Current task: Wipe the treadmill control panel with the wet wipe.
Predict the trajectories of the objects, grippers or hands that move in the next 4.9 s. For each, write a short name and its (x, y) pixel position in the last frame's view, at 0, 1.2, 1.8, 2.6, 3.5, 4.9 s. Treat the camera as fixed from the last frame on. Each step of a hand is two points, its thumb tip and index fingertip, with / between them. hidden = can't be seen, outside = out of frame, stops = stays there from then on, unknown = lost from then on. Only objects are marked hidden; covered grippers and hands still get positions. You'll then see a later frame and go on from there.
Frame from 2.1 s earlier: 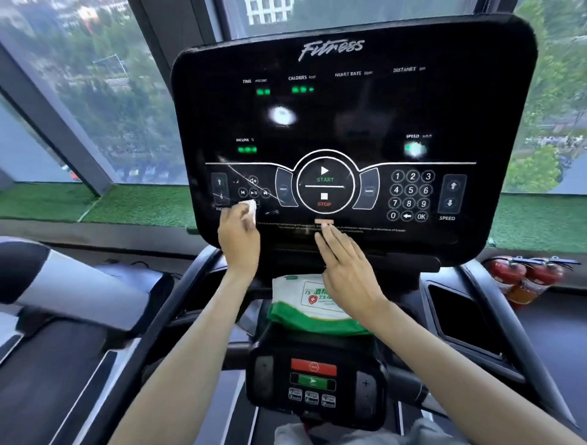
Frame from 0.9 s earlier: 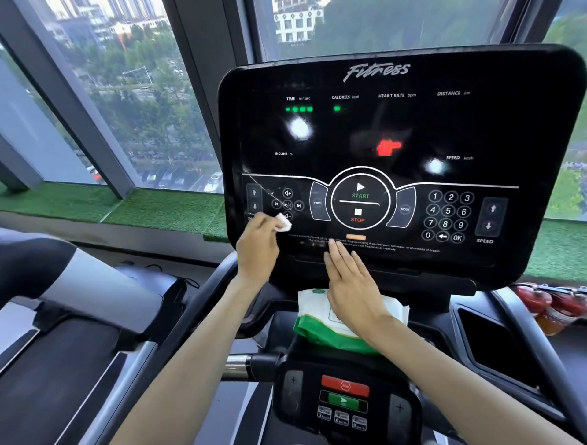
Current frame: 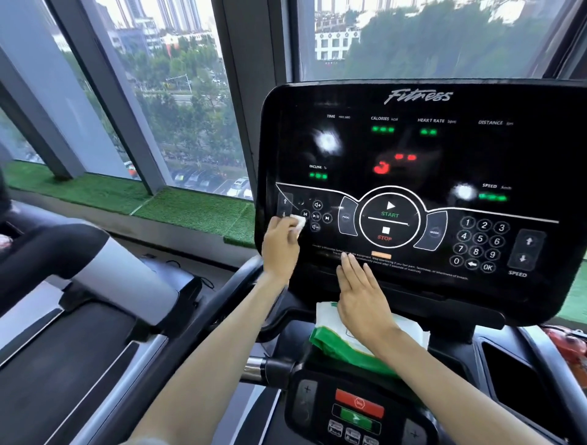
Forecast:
white wet wipe: (297, 224) (373, 262) (360, 248) (331, 239) (306, 194) (320, 183)
left hand: (288, 233)/(295, 226) (365, 266)/(361, 253) (355, 241)/(357, 234) (340, 239)/(337, 230) (300, 199)/(304, 201) (311, 189)/(316, 186)
right hand: (344, 296)/(346, 268) (369, 246)/(380, 245) (374, 235)/(361, 230) (337, 243)/(343, 233) (347, 272)/(348, 247) (364, 281)/(367, 253)

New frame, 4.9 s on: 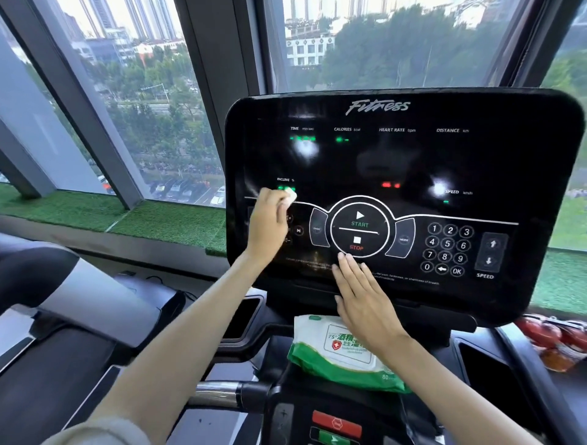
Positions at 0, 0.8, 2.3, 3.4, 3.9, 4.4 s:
white wet wipe: (289, 196) (259, 236) (353, 236) (402, 233) (385, 192) (412, 270)
left hand: (281, 203)/(286, 199) (254, 248)/(259, 241) (339, 239)/(347, 238) (382, 238)/(397, 234) (375, 206)/(383, 195) (382, 271)/(407, 275)
right hand: (339, 294)/(341, 264) (339, 298)/(341, 269) (381, 301)/(391, 270) (392, 305)/(405, 275) (399, 307)/(410, 278) (409, 315)/(421, 289)

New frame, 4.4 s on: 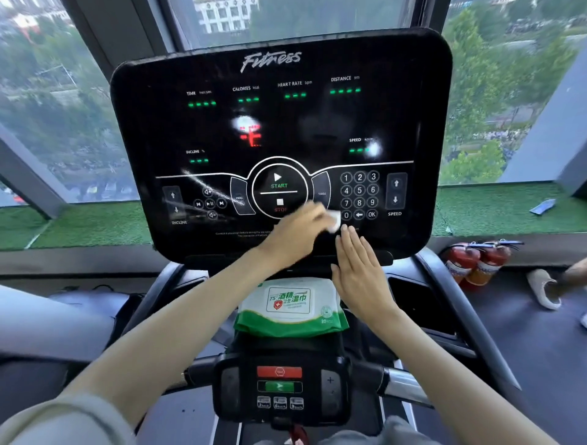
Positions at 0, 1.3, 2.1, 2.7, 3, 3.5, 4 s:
white wet wipe: (333, 220) (371, 219) (374, 141) (406, 218) (414, 176) (406, 243) (411, 236)
left hand: (307, 227)/(329, 226) (341, 219)/(365, 223) (351, 165)/(373, 152) (376, 224)/(403, 219) (381, 194)/(410, 181) (377, 244)/(397, 248) (389, 257)/(401, 248)
right hand: (336, 262)/(345, 236) (374, 253)/(382, 237) (399, 244)/(403, 232) (408, 252)/(414, 236) (416, 257)/(420, 243) (423, 265)/(420, 244) (415, 273)/(421, 248)

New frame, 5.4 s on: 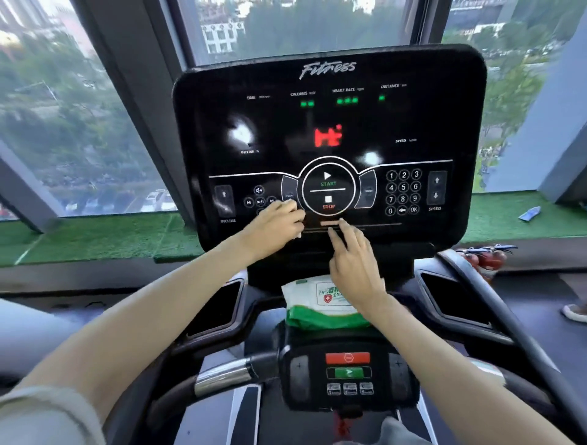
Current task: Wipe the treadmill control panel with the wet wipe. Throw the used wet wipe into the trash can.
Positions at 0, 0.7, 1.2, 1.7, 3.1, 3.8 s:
white wet wipe: (299, 229) (235, 216) (258, 145) (379, 102) (492, 193) outside
left hand: (292, 230)/(290, 237) (233, 219)/(233, 209) (260, 146)/(258, 143) (374, 114)/(381, 95) (487, 200)/(493, 177) outside
right hand: (339, 256)/(335, 233) (312, 269)/(303, 241) (348, 217)/(340, 186) (408, 197)/(408, 163) (487, 212)/(479, 207) outside

